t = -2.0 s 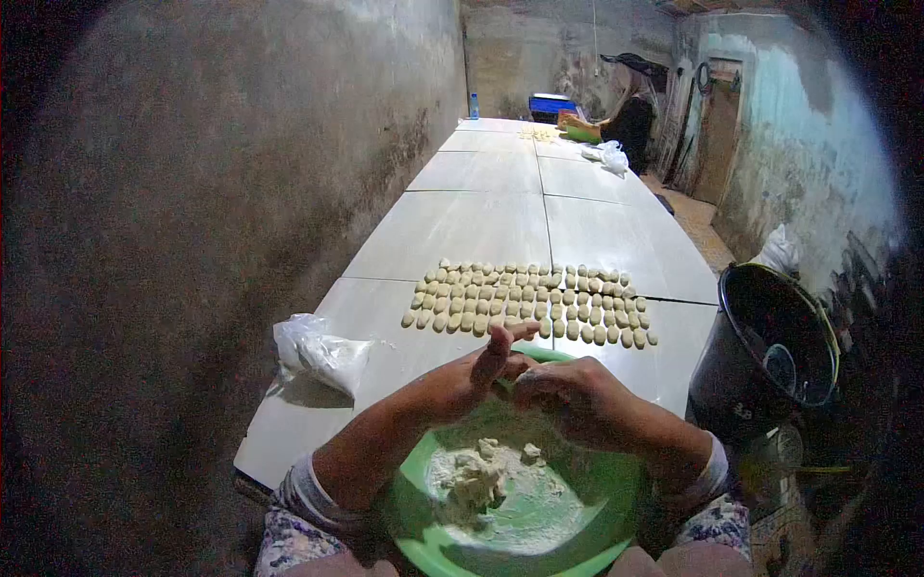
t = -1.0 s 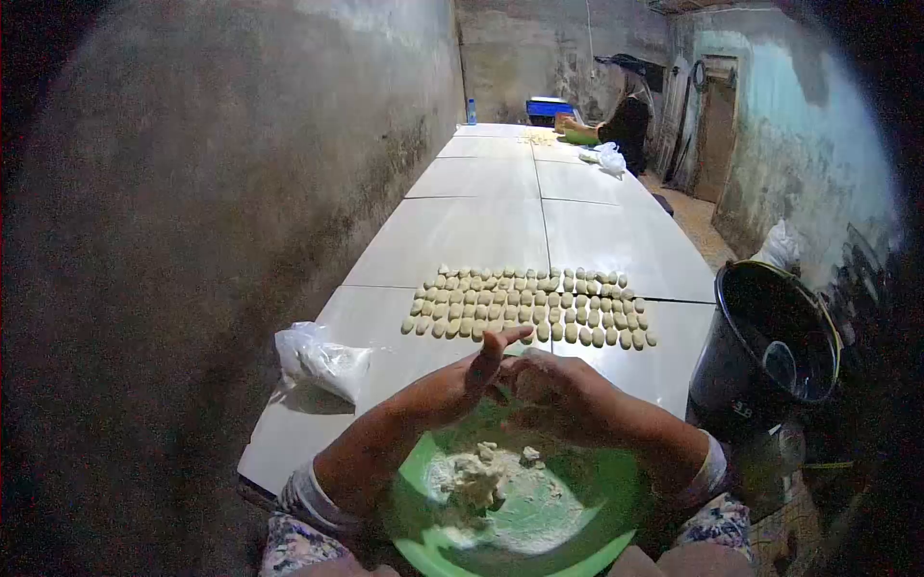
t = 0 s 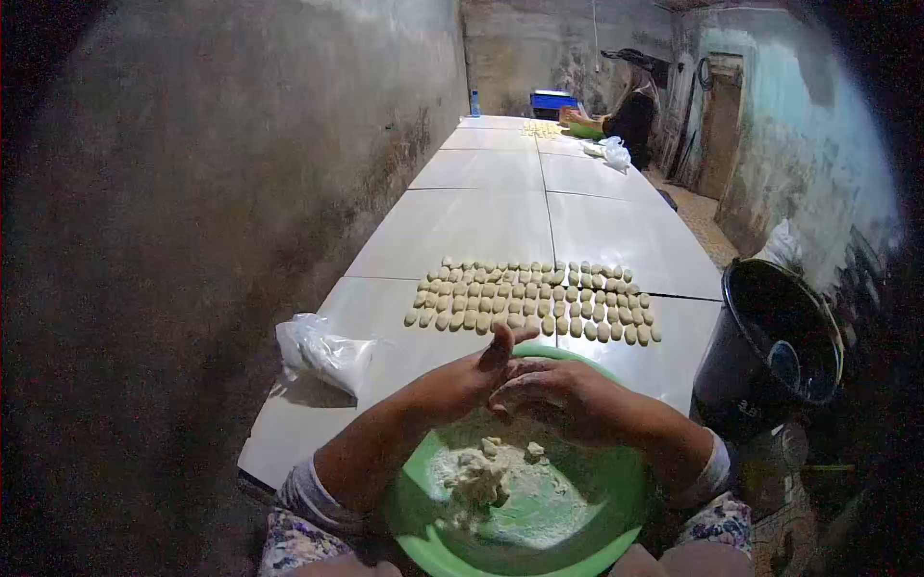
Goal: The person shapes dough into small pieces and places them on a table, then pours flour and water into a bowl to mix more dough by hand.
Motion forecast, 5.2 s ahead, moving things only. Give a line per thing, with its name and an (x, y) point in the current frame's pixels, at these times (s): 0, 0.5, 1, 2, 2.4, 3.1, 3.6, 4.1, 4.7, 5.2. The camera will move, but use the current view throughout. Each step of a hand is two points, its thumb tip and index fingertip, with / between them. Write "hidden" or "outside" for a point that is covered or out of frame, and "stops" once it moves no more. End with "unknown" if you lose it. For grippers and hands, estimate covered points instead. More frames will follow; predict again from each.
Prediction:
left hand: (497, 321)/(537, 335) (471, 349)/(556, 380) (483, 434)/(550, 434) (478, 470)/(545, 417) (395, 424)/(523, 374) (408, 452)/(468, 339) (470, 425)/(502, 340) (403, 430)/(471, 334) (421, 401)/(470, 350) (417, 396)/(500, 347)
right hand: (522, 412)/(502, 397) (526, 465)/(514, 429) (516, 505)/(513, 482) (512, 467)/(513, 364) (419, 480)/(438, 323) (404, 541)/(423, 377) (461, 443)/(477, 302) (436, 459)/(458, 332) (428, 443)/(433, 356) (463, 406)/(464, 309)

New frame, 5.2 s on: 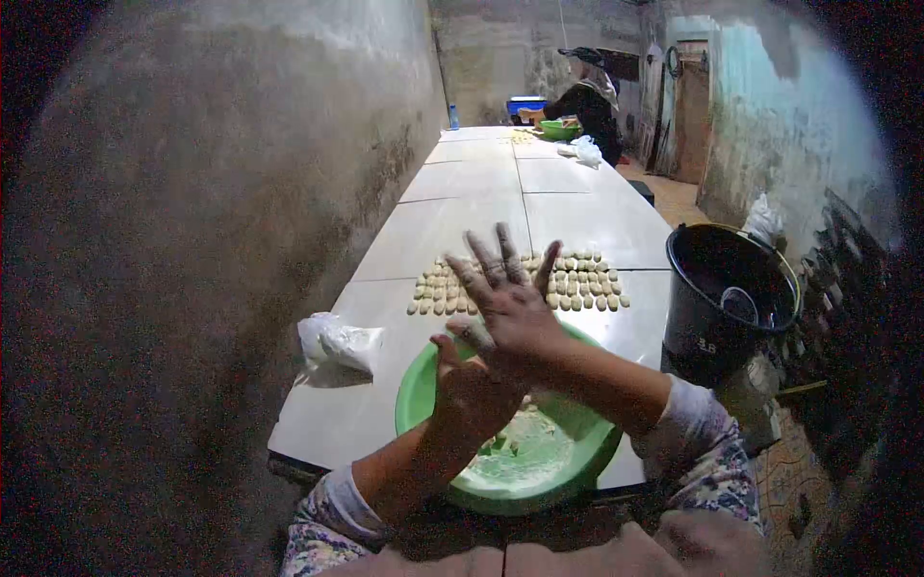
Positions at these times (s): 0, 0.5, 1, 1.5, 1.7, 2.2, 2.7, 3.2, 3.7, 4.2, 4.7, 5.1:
small oval dough piece: hidden (505, 316) (507, 298) (508, 300) (508, 300) (508, 302) (504, 296) (509, 308) (505, 305) (502, 301) (508, 308) (512, 314)
left hand: (423, 332)/(477, 296) (450, 279)/(525, 280) (510, 292)/(527, 305) (514, 310)/(529, 313) (509, 308)/(524, 305) (508, 298)/(519, 325) (512, 292)/(521, 301) (506, 301)/(517, 329) (517, 308)/(520, 312) (509, 302)/(515, 318) (516, 324)/(521, 325) (511, 311)/(516, 350)
right hand: (453, 323)/(448, 263) (524, 322)/(510, 295) (527, 310)/(516, 284) (527, 304)/(518, 293) (520, 300)/(512, 291) (522, 296)/(516, 286) (524, 304)/(523, 293) (519, 306)/(516, 298) (517, 299)/(515, 289) (519, 301)/(517, 290) (512, 292)/(515, 317) (514, 336)/(517, 315)

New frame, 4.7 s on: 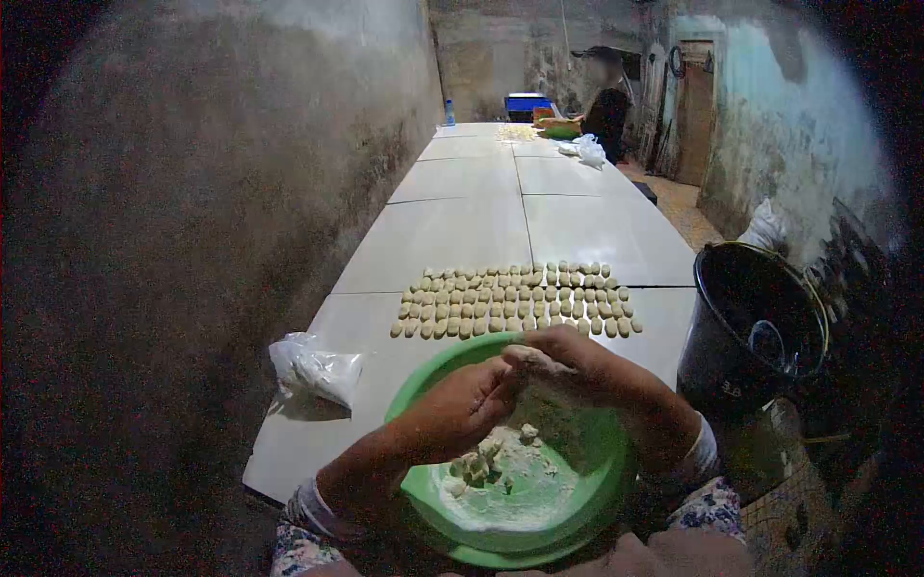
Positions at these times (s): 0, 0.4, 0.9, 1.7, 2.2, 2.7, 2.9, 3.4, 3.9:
small oval dough piece: (508, 365) (513, 372) (521, 380) (518, 375) (516, 371) (523, 376) (537, 352) (560, 307) (576, 271)
left hand: (517, 388)/(523, 382) (512, 371)/(516, 413) (517, 374)/(517, 408) (515, 377)/(517, 416) (522, 383)/(512, 411) (527, 387)/(515, 417) (523, 392)/(512, 413) (508, 356)/(521, 366) (469, 371)/(461, 336)
right hand: (514, 348)/(516, 372) (514, 402)/(518, 370) (521, 402)/(519, 372) (527, 362)/(515, 384) (516, 360)/(523, 386) (532, 313)/(524, 371) (507, 357)/(510, 388) (503, 353)/(511, 346) (572, 261)/(579, 258)

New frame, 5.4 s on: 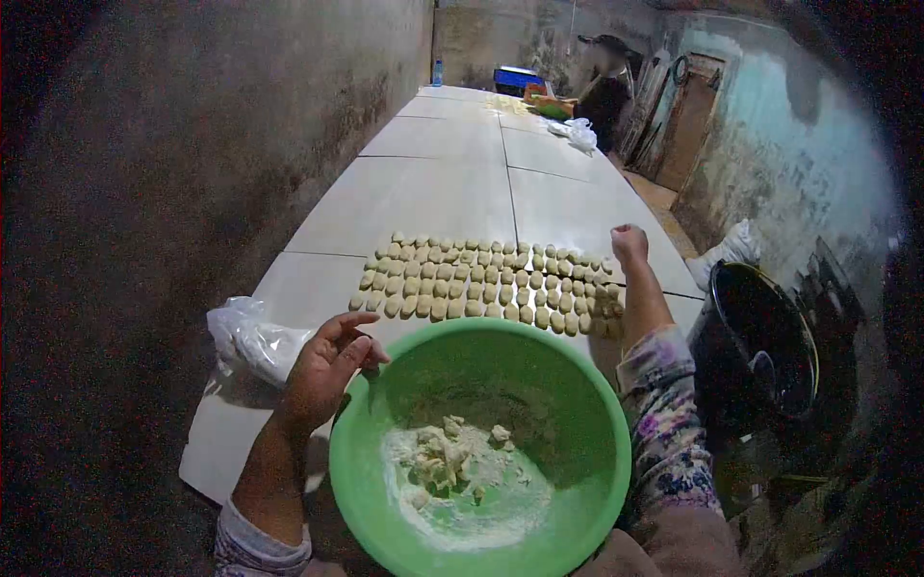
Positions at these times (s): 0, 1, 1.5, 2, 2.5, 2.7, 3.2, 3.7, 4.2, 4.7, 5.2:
large floury dough lump: (439, 463) hidden hidden (440, 480) (431, 487) (435, 493) (437, 475) (432, 471) (432, 496) (443, 502) (443, 495)
left hand: (367, 336)/(374, 315) (453, 462)/(448, 385) (471, 495)/(475, 430) (473, 487)/(474, 501) (474, 528)/(486, 497) (480, 529)/(476, 504) (468, 501)/(469, 485) (459, 490)/(471, 474) (469, 528)/(488, 505) (464, 533)/(465, 512) (468, 481)/(464, 426)
right hand: (610, 228)/(612, 229) (464, 460)/(437, 442) (486, 517)/(467, 490) (490, 488)/(486, 469) (488, 506)/(458, 487) (490, 512)/(474, 497) (532, 463)/(504, 450) (495, 502)/(472, 453) (501, 510)/(446, 495) (537, 485)/(537, 465) (531, 467)/(505, 447)

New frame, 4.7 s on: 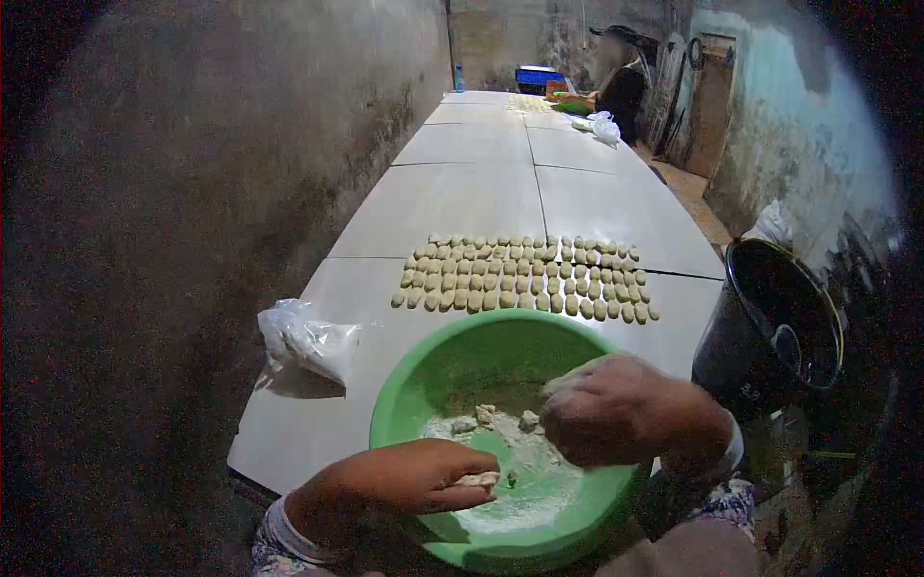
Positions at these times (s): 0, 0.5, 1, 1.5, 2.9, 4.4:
large floury dough lump: (478, 477) (482, 467) (487, 456) stops
left hand: (491, 493)/(495, 478) (496, 445)/(494, 395) (496, 446)/(494, 397) (478, 389)/(495, 363) (421, 314)/(527, 290) (557, 332)/(568, 298)
right hand: (556, 444)/(556, 424) (551, 427)/(526, 408) (534, 460)/(576, 432) (524, 433)/(541, 401) (493, 316)/(525, 238) (597, 340)/(570, 288)

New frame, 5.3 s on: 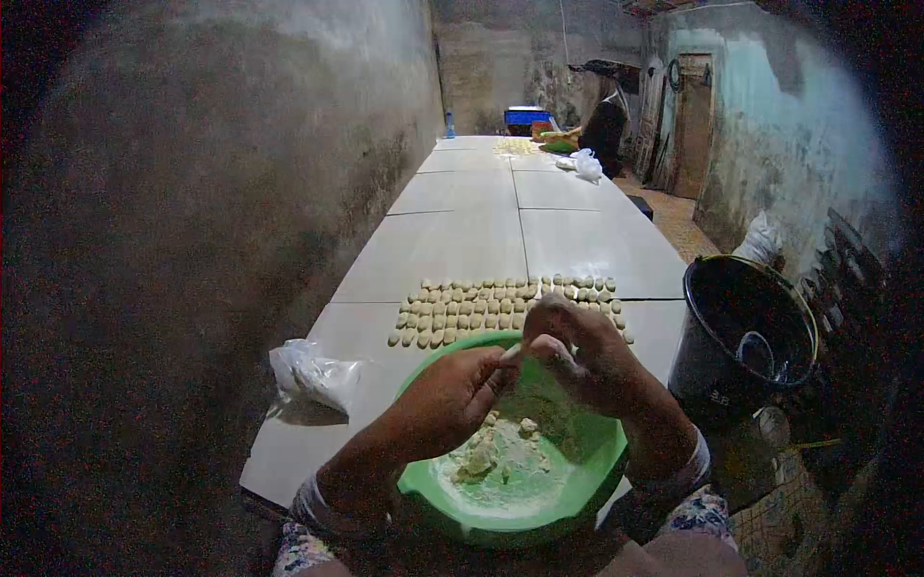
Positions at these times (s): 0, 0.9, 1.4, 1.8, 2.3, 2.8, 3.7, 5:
small oval dough piece: (513, 353) (525, 358) (527, 365) (515, 338) (525, 353) (519, 349) (510, 340) hidden
left hand: (514, 377)/(516, 365) (513, 358)/(521, 380) (519, 365)/(526, 384) (512, 361)/(500, 344) (520, 368)/(521, 384) (505, 363)/(515, 392) (498, 344)/(505, 362) (514, 375)/(519, 361)
right hand: (526, 339)/(528, 341) (543, 325)/(534, 349) (533, 331)/(518, 355) (528, 324)/(519, 331) (536, 339)/(522, 343) (531, 378)/(520, 369) (552, 325)/(524, 276) (526, 356)/(510, 342)

